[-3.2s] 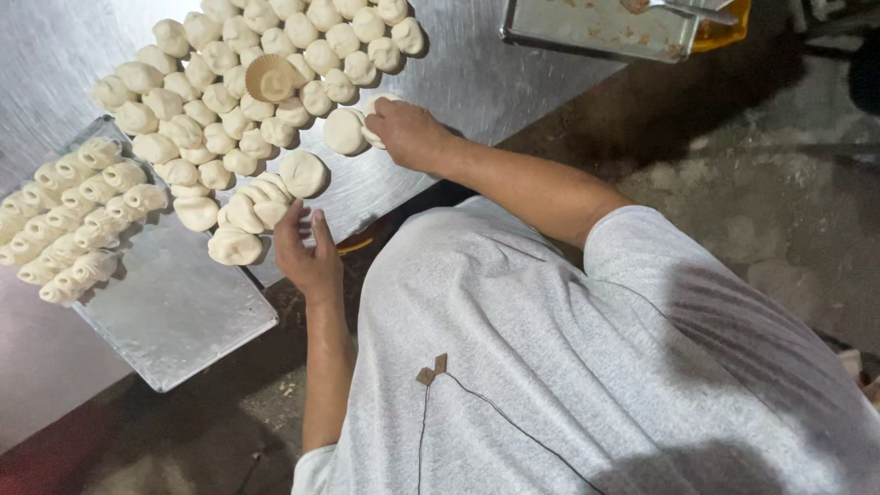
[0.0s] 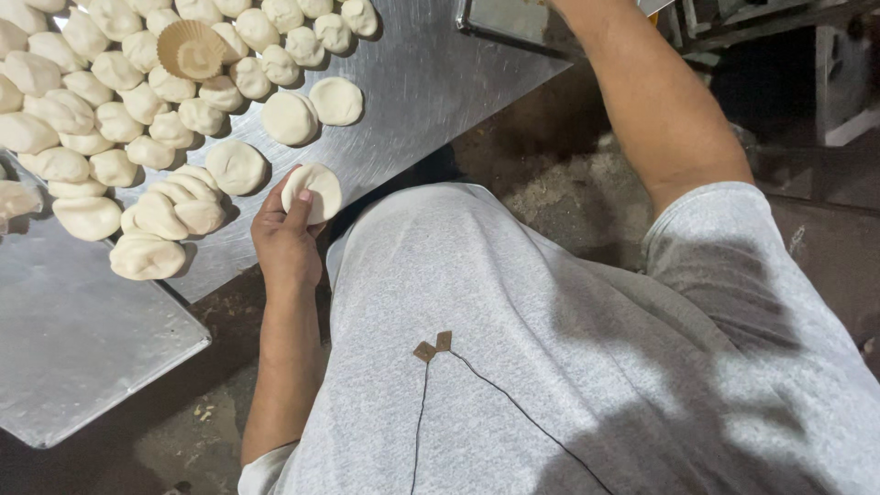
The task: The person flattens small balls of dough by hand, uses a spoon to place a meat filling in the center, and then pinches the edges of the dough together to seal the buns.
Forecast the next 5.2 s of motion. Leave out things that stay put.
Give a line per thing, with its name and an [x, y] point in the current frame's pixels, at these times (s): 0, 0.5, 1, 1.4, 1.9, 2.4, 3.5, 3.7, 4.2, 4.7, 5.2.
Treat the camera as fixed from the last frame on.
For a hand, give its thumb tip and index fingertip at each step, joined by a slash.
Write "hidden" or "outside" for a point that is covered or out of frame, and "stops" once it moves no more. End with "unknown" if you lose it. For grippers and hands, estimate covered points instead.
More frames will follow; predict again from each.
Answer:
dough wrapper / filled bun: [312, 194] [308, 194] [329, 158] [491, 36] [523, 44] [511, 67] [439, 257] [401, 288] [395, 285] [398, 268] [393, 286]
metal spoon: hidden hidden hidden [558, 34] [600, 46] [605, 44] [616, 149] stops
left hand: [305, 192]/[300, 168] [297, 191]/[296, 169] [320, 151]/[323, 137] [466, 23]/[483, 15] [540, 43]/[531, 20] [523, 73]/[509, 43] [441, 266]/[430, 232] [400, 297]/[390, 271] [394, 286]/[374, 262] [400, 269]/[328, 240] [384, 276]/[330, 282]

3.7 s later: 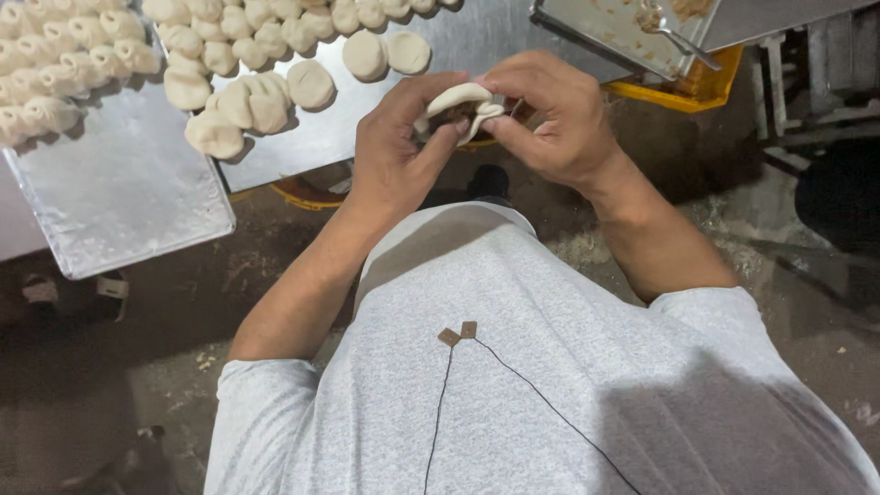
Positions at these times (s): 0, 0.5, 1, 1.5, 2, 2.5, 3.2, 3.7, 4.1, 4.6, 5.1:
dough wrapper / filled bun: [461, 111] [459, 99] [466, 82] [460, 86] [440, 100] [410, 127] [395, 125] [375, 137] [357, 165] [343, 153] [320, 150]
left hand: [456, 125]/[459, 79] [454, 109]/[449, 60] [464, 94]/[419, 12] [449, 95]/[416, 30] [430, 106]/[377, 50] [401, 130]/[350, 90] [389, 134]/[349, 99] [351, 152]/[333, 132] [324, 168]/[330, 160] [315, 155]/[325, 142] [305, 157]/[297, 142]
right hand: [496, 118]/[486, 86] [481, 98]/[472, 74] [494, 78]/[493, 57] [482, 85]/[472, 68] [464, 93]/[456, 81] [435, 122]/[423, 106] [427, 131]/[406, 118] [397, 137]/[388, 122] [382, 164]/[359, 134] [372, 153]/[361, 134] [346, 152]/[333, 135]

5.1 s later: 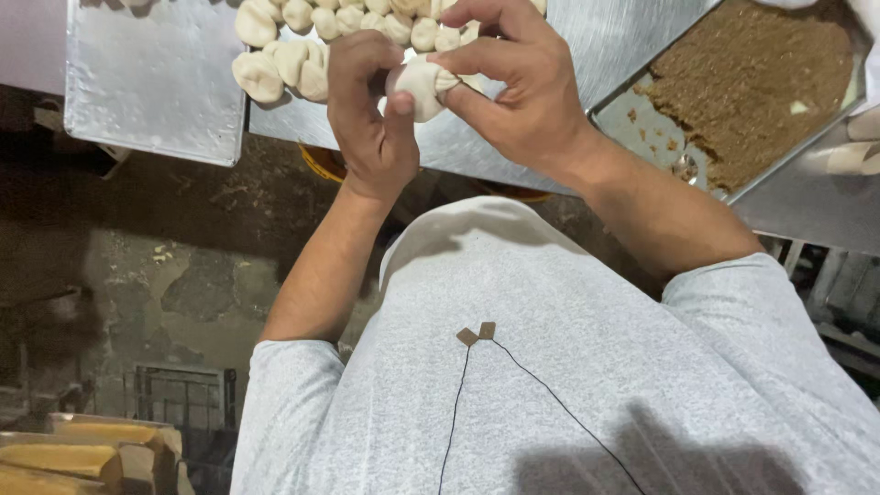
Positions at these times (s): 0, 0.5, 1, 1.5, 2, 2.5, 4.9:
dough wrapper / filled bun: [421, 89] [413, 111] [407, 114] [428, 126] [422, 134] [434, 125] [628, 196]
left hand: [408, 88]/[400, 77] [406, 138]/[384, 91] [408, 148]/[385, 92] [432, 165]/[403, 101] [413, 147]/[405, 102] [443, 136]/[425, 97] outside
right hand: [443, 101]/[441, 81] [444, 111]/[435, 86] [445, 114]/[437, 92] [458, 130]/[453, 110] [463, 137]/[453, 115] [463, 126]/[452, 105] [635, 208]/[643, 197]

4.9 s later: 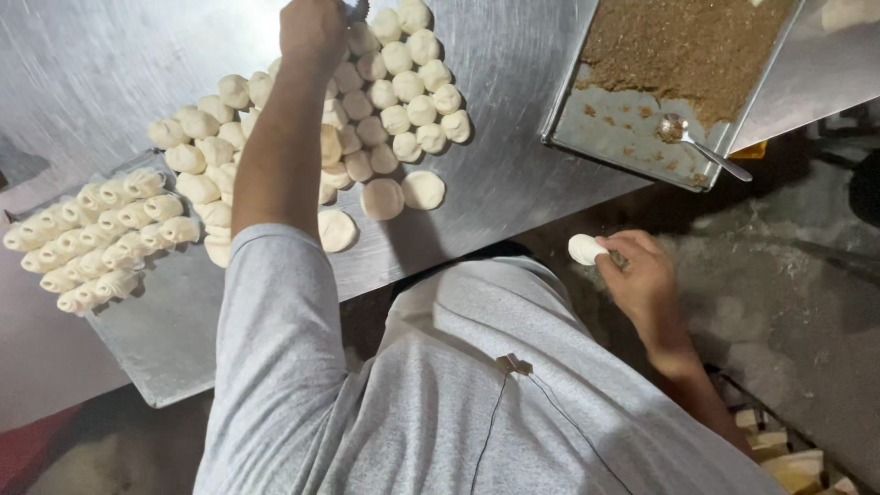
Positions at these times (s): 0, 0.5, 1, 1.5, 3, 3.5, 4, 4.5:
dough wrapper / filled bun: [587, 249] [569, 237] [567, 216] [451, 217] [389, 277] [340, 282] [204, 254] [175, 242]
white paper liner: hidden hidden hidden [402, 219] [400, 286] [353, 299] [212, 266] hidden
right hand: [598, 258]/[602, 243] [580, 236]/[582, 222] [581, 218]/[581, 201] [463, 214]/[457, 203] [390, 276]/[378, 272] [336, 330]/[299, 305] [205, 261]/[195, 240] [171, 255]/[175, 232]

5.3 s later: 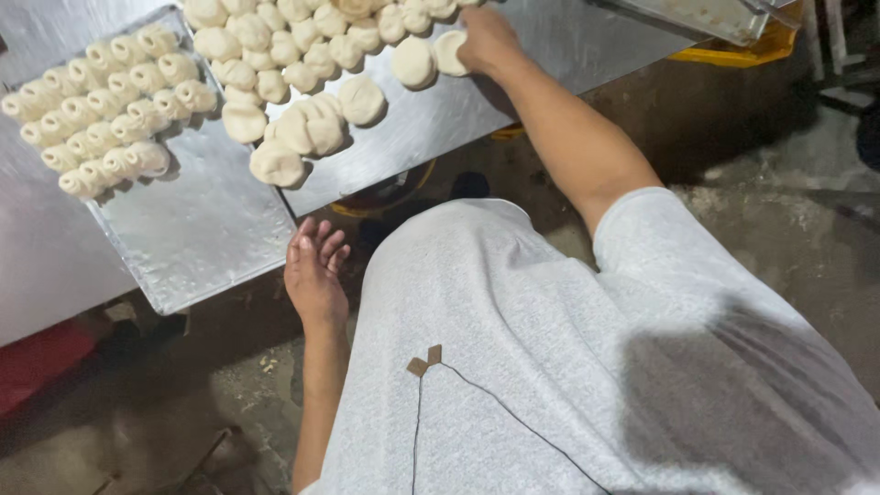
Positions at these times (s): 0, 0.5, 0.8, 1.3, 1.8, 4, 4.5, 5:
dough wrapper / filled bun: [451, 52] [429, 53] [461, 64] [485, 83] [503, 65] [378, 126] [383, 123] [390, 121]
left hand: [301, 241]/[307, 223] [347, 172]/[343, 150] [439, 98]/[434, 65] [476, 90]/[497, 28] [494, 47]/[511, 42] [373, 130]/[372, 113] [378, 130]/[375, 112] [385, 124]/[382, 106]
right hand: [463, 47]/[461, 23] [437, 58]/[423, 33] [479, 97]/[482, 35] [509, 111]/[515, 65] [610, 40]/[623, 17] unknown

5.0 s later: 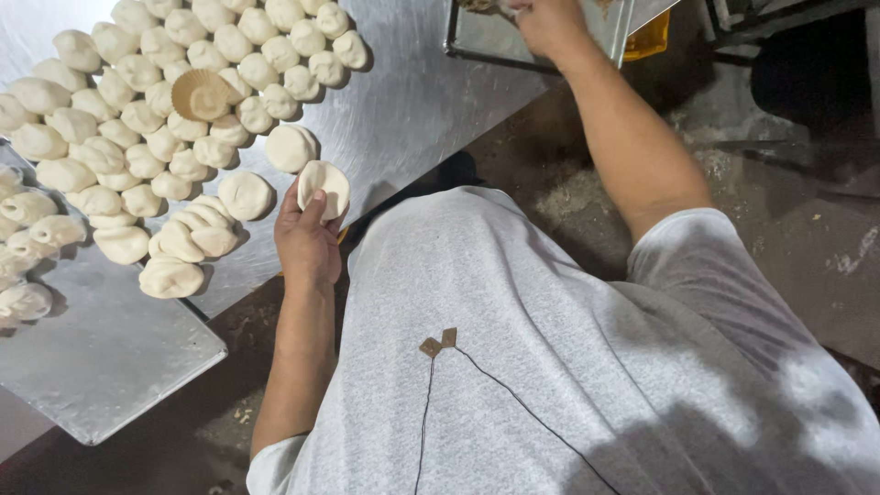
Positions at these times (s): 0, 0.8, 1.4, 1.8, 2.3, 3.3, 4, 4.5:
dough wrapper / filled bun: [323, 190] [503, 74] [499, 92] [553, 95] [564, 125] [422, 242] [451, 208] [441, 210]
metal spoon: hidden [553, 50] [567, 47] [655, 39] stops
left hand: [319, 191]/[314, 170] [491, 59]/[502, 54] [508, 90]/[499, 63] [554, 98]/[549, 60] [557, 127]/[553, 83] [423, 241]/[382, 204] [442, 213]/[390, 195] [434, 215]/[391, 201]

